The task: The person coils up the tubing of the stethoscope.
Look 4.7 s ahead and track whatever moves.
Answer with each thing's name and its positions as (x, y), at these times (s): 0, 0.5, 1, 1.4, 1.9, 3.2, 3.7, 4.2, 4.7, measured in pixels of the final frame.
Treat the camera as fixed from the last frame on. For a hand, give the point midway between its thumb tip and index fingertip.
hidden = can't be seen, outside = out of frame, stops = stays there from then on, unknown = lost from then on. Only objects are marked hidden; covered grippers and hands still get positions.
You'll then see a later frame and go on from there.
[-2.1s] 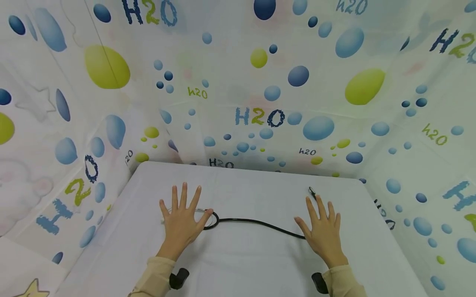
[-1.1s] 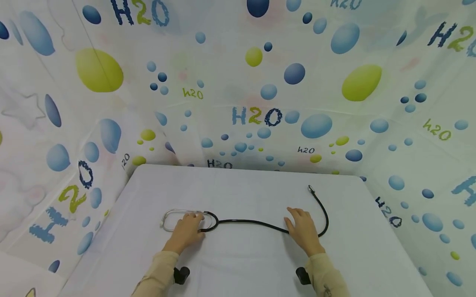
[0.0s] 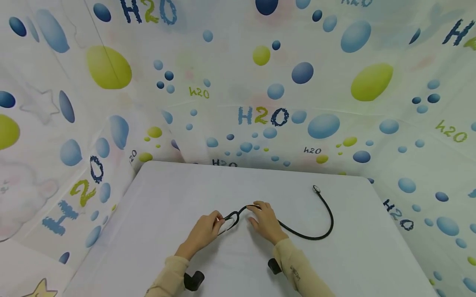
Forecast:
black stethoscope: (251, 206) (253, 216) (263, 210) (273, 208) (265, 213) (259, 212) (258, 233) (260, 227) (259, 228)
left hand: (218, 223) (226, 240) (234, 255) (227, 235) (225, 230) (220, 217) (231, 230) (235, 229) (236, 227)
right hand: (242, 212) (249, 217) (258, 212) (269, 210) (263, 216) (258, 231) (241, 229) (245, 220) (245, 218)

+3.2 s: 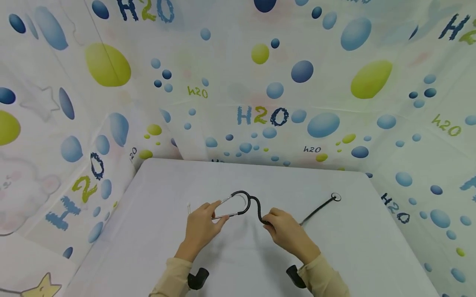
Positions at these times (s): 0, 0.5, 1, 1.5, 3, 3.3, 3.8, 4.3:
black stethoscope: (258, 205) (257, 226) (259, 220) (257, 221) (258, 219) (248, 203) (244, 197) (253, 208)
left hand: (219, 211) (230, 223) (234, 222) (235, 221) (236, 229) (229, 214) (227, 207) (236, 218)
right hand: (257, 224) (240, 222) (244, 213) (244, 212) (257, 204) (251, 212) (242, 225) (244, 231)

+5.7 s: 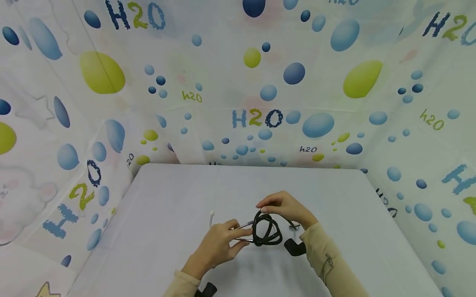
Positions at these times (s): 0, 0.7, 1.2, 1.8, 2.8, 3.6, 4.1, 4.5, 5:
black stethoscope: (266, 231) (256, 211) (247, 201) (254, 225) (261, 238) (251, 227) (233, 190) (235, 191) (263, 230)
left hand: (246, 238) (238, 222) (232, 214) (237, 232) (243, 245) (234, 235) (221, 203) (223, 203) (245, 237)
right hand: (253, 210) (250, 222) (246, 238) (254, 225) (254, 222) (255, 222) (256, 230) (255, 238) (253, 211)

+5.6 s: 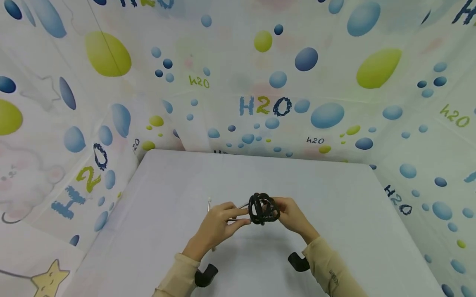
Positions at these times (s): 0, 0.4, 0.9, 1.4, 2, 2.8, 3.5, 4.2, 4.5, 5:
black stethoscope: (263, 209) (259, 199) (260, 203) (262, 215) (247, 193) (238, 183) (257, 202) (260, 212) (258, 207) (267, 221)
left hand: (244, 219) (241, 208) (241, 213) (244, 222) (229, 198) (220, 193) (237, 206) (239, 214) (239, 212) (244, 222)
right hand: (258, 207) (260, 209) (264, 197) (265, 185) (274, 194) (266, 225) (262, 184) (264, 185) (267, 178) (266, 183)

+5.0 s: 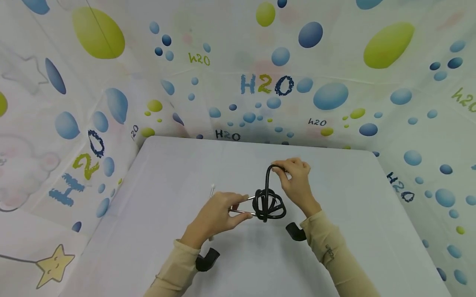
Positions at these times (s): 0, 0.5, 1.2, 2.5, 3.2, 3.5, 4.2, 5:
black stethoscope: (267, 205) (258, 183) (259, 183) (254, 180) (251, 185) stops
left hand: (245, 206) (237, 191) (238, 189) (234, 189) (232, 192) stops
right hand: (266, 168) (261, 190) (258, 203) (256, 201) (249, 210) (250, 203) (249, 195) (249, 195)

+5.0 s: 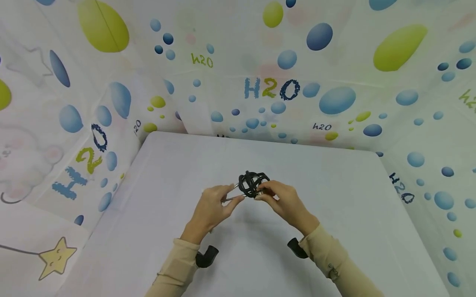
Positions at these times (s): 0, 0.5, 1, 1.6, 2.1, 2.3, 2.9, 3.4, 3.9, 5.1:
black stethoscope: (252, 184) (252, 184) (249, 178) (251, 170) (254, 174) (258, 178) (254, 175) stops
left hand: (234, 193) (235, 193) (231, 189) (233, 180) (237, 184) (240, 187) (237, 187) (234, 186) (233, 185) (237, 183)
right hand: (251, 195) (252, 188) (250, 193) (257, 192) (261, 199) (260, 196) (254, 182) (255, 182) (253, 175) (263, 168)

